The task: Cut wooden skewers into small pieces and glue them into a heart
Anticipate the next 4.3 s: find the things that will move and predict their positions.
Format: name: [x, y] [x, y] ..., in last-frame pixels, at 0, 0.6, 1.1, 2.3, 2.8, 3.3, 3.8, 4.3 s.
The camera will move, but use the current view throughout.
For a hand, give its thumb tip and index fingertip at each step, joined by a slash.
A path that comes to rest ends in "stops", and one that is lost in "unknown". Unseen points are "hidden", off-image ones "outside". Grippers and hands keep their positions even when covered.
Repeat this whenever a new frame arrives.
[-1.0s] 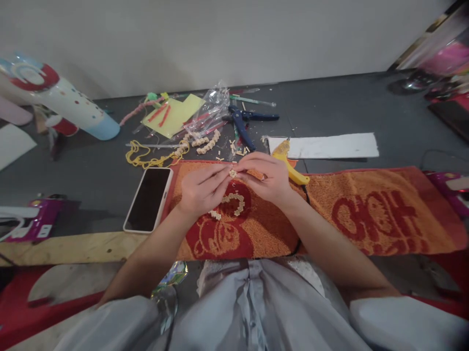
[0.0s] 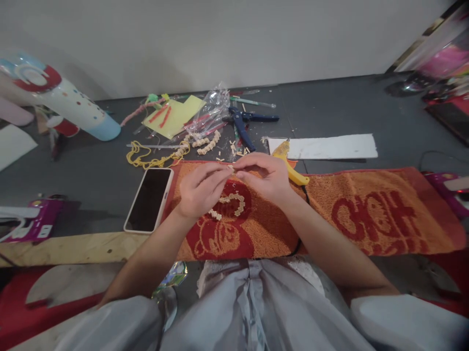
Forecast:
left hand: [225, 176]/[234, 173] [228, 180]/[229, 178] [233, 177]/[235, 173] [234, 177]/[236, 166] [231, 175]/[238, 168] [231, 176]/[239, 169] [231, 180]/[242, 168] [230, 175]/[236, 170]
right hand: [235, 175]/[235, 172] [235, 177]/[244, 168] [240, 178]/[246, 175] [240, 172]/[251, 174] [235, 172]/[231, 168] [234, 173]/[234, 171] [234, 176]/[235, 175] [235, 173]/[233, 172]

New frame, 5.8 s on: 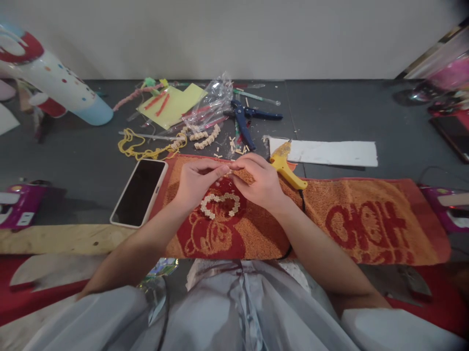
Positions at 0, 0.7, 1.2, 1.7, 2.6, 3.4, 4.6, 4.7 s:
small glued cluster of wooden skewer pieces: [231, 168] [231, 171] [232, 167] [229, 167] [231, 173] [223, 159] [232, 170] [231, 170]
left hand: [231, 168]/[228, 170] [188, 139]/[190, 147] [224, 166]/[225, 149] [229, 170]/[228, 165] [234, 177]/[230, 173] [226, 161]/[218, 165] [233, 172]/[229, 171] [233, 171]/[229, 171]
right hand: [235, 174]/[230, 172] [234, 175]/[234, 172] [233, 170]/[231, 165] [231, 171]/[227, 165] [237, 170]/[235, 177] [289, 132]/[281, 144] [241, 164]/[243, 170] [247, 160]/[249, 166]

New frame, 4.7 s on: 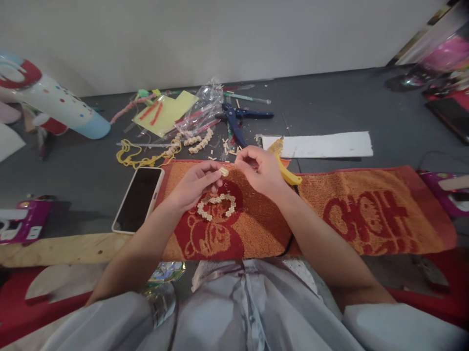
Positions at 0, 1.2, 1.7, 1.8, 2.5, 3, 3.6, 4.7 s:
small glued cluster of wooden skewer pieces: [224, 172] [226, 172] [225, 173] [224, 173] [225, 175] [216, 169] [216, 170] [230, 179]
left hand: [225, 173]/[222, 173] [227, 171]/[222, 180] [225, 171]/[224, 181] [224, 171]/[222, 182] [227, 172]/[224, 182] [218, 169]/[216, 177] [219, 169]/[216, 178] [227, 184]/[227, 180]
right hand: [238, 160]/[241, 167] [227, 173]/[221, 171] [221, 178]/[222, 173] [223, 178]/[222, 173] [234, 170]/[238, 176] [262, 141]/[267, 150] [252, 150]/[256, 162] [240, 163]/[242, 168]

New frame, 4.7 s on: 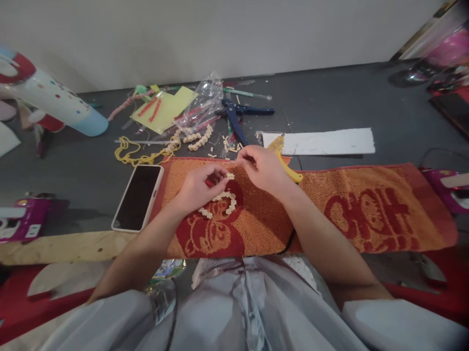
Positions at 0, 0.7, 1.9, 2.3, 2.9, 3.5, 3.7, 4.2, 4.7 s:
small glued cluster of wooden skewer pieces: [230, 176] [230, 176] [233, 173] [232, 171] [226, 216] hidden hidden hidden hidden
left hand: [227, 181]/[227, 178] [227, 181]/[227, 177] [233, 182]/[231, 174] [229, 175]/[226, 176] [209, 156]/[206, 158] [213, 159]/[211, 161] [213, 159]/[212, 162] stops
right hand: [240, 161]/[242, 166] [236, 169]/[234, 170] [227, 179]/[231, 175] [226, 175]/[231, 172] [222, 217]/[220, 216] [221, 225]/[223, 218] [220, 224]/[224, 220] [220, 220]/[221, 221] [218, 220]/[218, 220]

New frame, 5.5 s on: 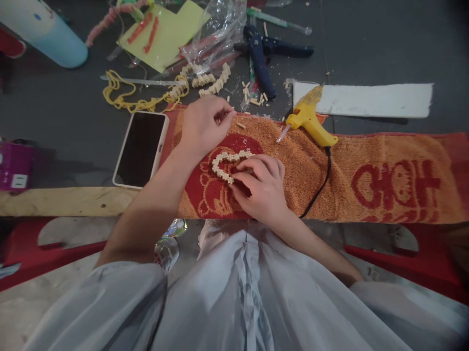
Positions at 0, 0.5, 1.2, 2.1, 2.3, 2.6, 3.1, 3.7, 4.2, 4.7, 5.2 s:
left hand: [233, 113]/[232, 117] [234, 114]/[234, 118] [233, 116]/[233, 120] [234, 118]/[234, 123] [234, 119]/[234, 123] [235, 119]/[234, 122] [234, 119]/[234, 124] [231, 112]/[234, 111] [224, 112]/[235, 103] [223, 112]/[234, 106] [225, 114]/[237, 103]
right hand: [234, 181]/[232, 180] [233, 181]/[231, 180] [231, 182]/[233, 180] [233, 182]/[232, 181] [233, 182]/[232, 180] [234, 183]/[233, 177] [274, 166]/[268, 165] [269, 166]/[264, 167] [269, 166]/[264, 167] [267, 169]/[264, 167] [232, 182]/[235, 183]

